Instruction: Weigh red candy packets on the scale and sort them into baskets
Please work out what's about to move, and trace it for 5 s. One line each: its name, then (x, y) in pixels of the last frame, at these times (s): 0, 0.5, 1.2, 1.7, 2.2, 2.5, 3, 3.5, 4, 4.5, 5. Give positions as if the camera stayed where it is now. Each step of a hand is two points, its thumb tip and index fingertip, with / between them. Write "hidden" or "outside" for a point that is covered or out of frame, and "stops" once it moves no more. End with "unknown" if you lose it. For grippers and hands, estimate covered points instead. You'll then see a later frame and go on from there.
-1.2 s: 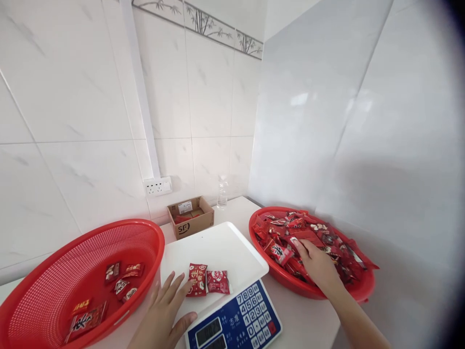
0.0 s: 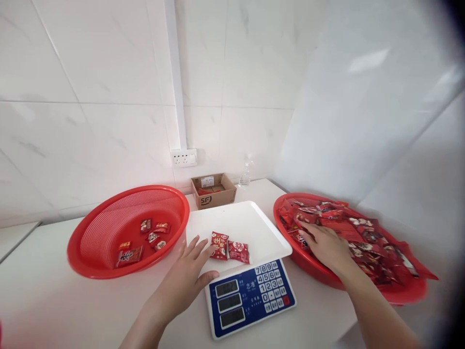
small red and brown candy packet: hidden hidden hidden hidden hidden hidden hidden (294, 217) (246, 223) (243, 231) (243, 231)
left hand: (215, 271)/(217, 248) (216, 273)/(216, 248) (216, 275)/(216, 249) (213, 273)/(212, 247) (211, 270)/(211, 247) (210, 272)/(211, 248) (209, 271)/(211, 249) (209, 270)/(211, 248) (210, 271)/(211, 246) (211, 271)/(210, 246) (209, 275)/(208, 252)
right hand: (300, 230)/(296, 223) (302, 226)/(301, 225) (223, 270)/(219, 239) (238, 234)/(234, 219) (299, 230)/(298, 227) (297, 230)/(298, 231) (295, 224)/(285, 212) (294, 217)/(294, 219) (254, 229)/(250, 218) (280, 240)/(275, 229) (296, 248)/(291, 239)

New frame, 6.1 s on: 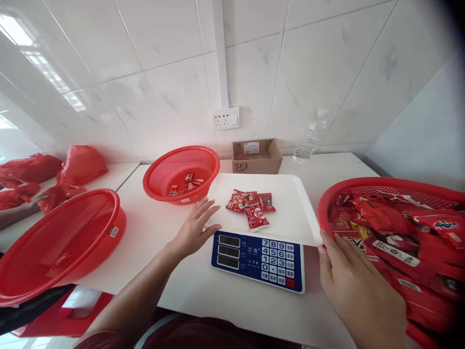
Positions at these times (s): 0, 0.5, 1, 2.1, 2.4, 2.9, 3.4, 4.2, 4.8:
dark red candy packet: hidden hidden hidden hidden (435, 263) (261, 215) (255, 216) stops
left hand: (219, 225)/(220, 208) (273, 239)/(273, 204) (255, 230)/(267, 209) (201, 229)/(206, 218) (197, 229)/(202, 219) (192, 233)/(198, 226) (192, 234)/(198, 227) (187, 231)/(193, 224) (190, 208)/(188, 193)
right hand: (324, 251)/(322, 229) (315, 256)/(319, 237) (324, 254)/(323, 235) (410, 267)/(424, 253) (463, 269)/(451, 275) (284, 212)/(286, 210) (249, 217)/(251, 206) (297, 222)/(299, 208) (339, 243)/(335, 229)

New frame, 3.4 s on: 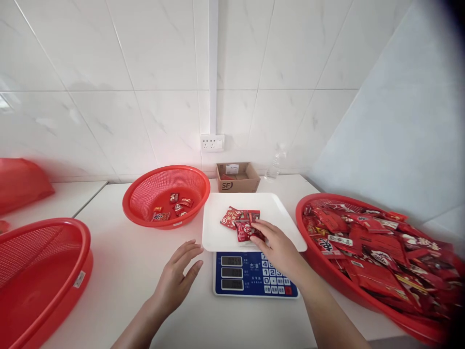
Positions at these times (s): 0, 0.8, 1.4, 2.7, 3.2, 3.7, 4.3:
red plastic basket: (38, 279) (38, 279) (38, 279) (116, 204) (162, 212) (157, 206) (155, 198)
left hand: (198, 261)/(204, 252) (192, 259)/(197, 249) (189, 232)/(184, 215) (103, 243)/(116, 229) (113, 223)/(131, 217) (173, 233)/(176, 223) (261, 243)/(259, 214)
right hand: (251, 234)/(249, 223) (290, 234)/(286, 221) (319, 246)/(311, 236) unknown

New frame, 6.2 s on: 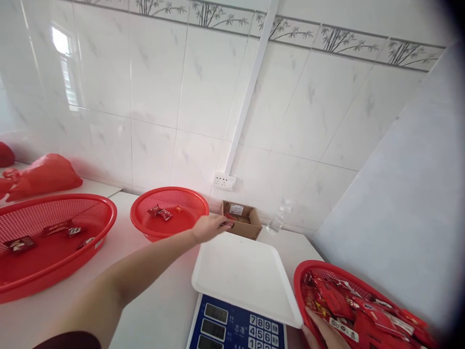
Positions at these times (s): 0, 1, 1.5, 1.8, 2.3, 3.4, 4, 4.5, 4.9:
yellow candy packet: hidden (322, 306) (322, 304) (322, 304) (323, 303) (265, 255) (248, 260) (248, 258) (246, 252)

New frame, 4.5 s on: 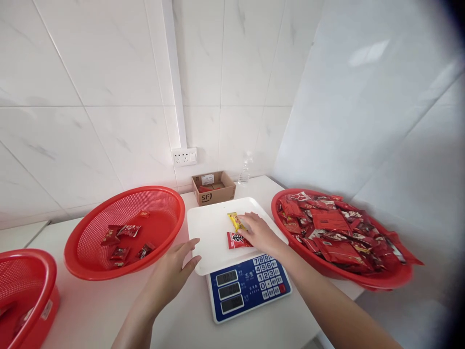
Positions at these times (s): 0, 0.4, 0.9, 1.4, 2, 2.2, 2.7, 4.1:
yellow candy packet: (235, 221) (232, 218) (220, 265) (199, 251) (202, 253) (202, 253) (206, 256) (200, 254)
small red and yellow candy packet: hidden hidden hidden hidden hidden hidden (287, 215) (253, 187)
left hand: (196, 255)/(199, 240) (195, 253)/(198, 238) (217, 272)/(224, 259) (200, 253)/(200, 242) (204, 256)/(206, 245) (204, 256)/(207, 245) (207, 257)/(211, 248) (201, 256)/(206, 247)
right hand: (240, 228)/(236, 216) (232, 228)/(229, 230) (254, 262)/(240, 247) (327, 230)/(319, 227) (302, 230)/(296, 220) (304, 222)/(300, 220) (286, 216)/(290, 213) (249, 191)/(249, 194)

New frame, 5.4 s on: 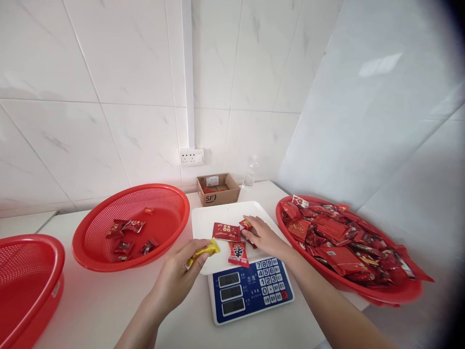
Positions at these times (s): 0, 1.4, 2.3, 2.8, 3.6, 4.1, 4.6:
yellow candy packet: (204, 252) outside (234, 299) (225, 286) (214, 269) stops
left hand: (205, 253)/(212, 245) outside (236, 302)/(224, 297) unknown
right hand: (242, 230)/(242, 216) outside (265, 303)/(265, 322) (361, 251)/(353, 247) (313, 238)/(307, 238) (327, 230)/(319, 224) (316, 234)/(310, 241)

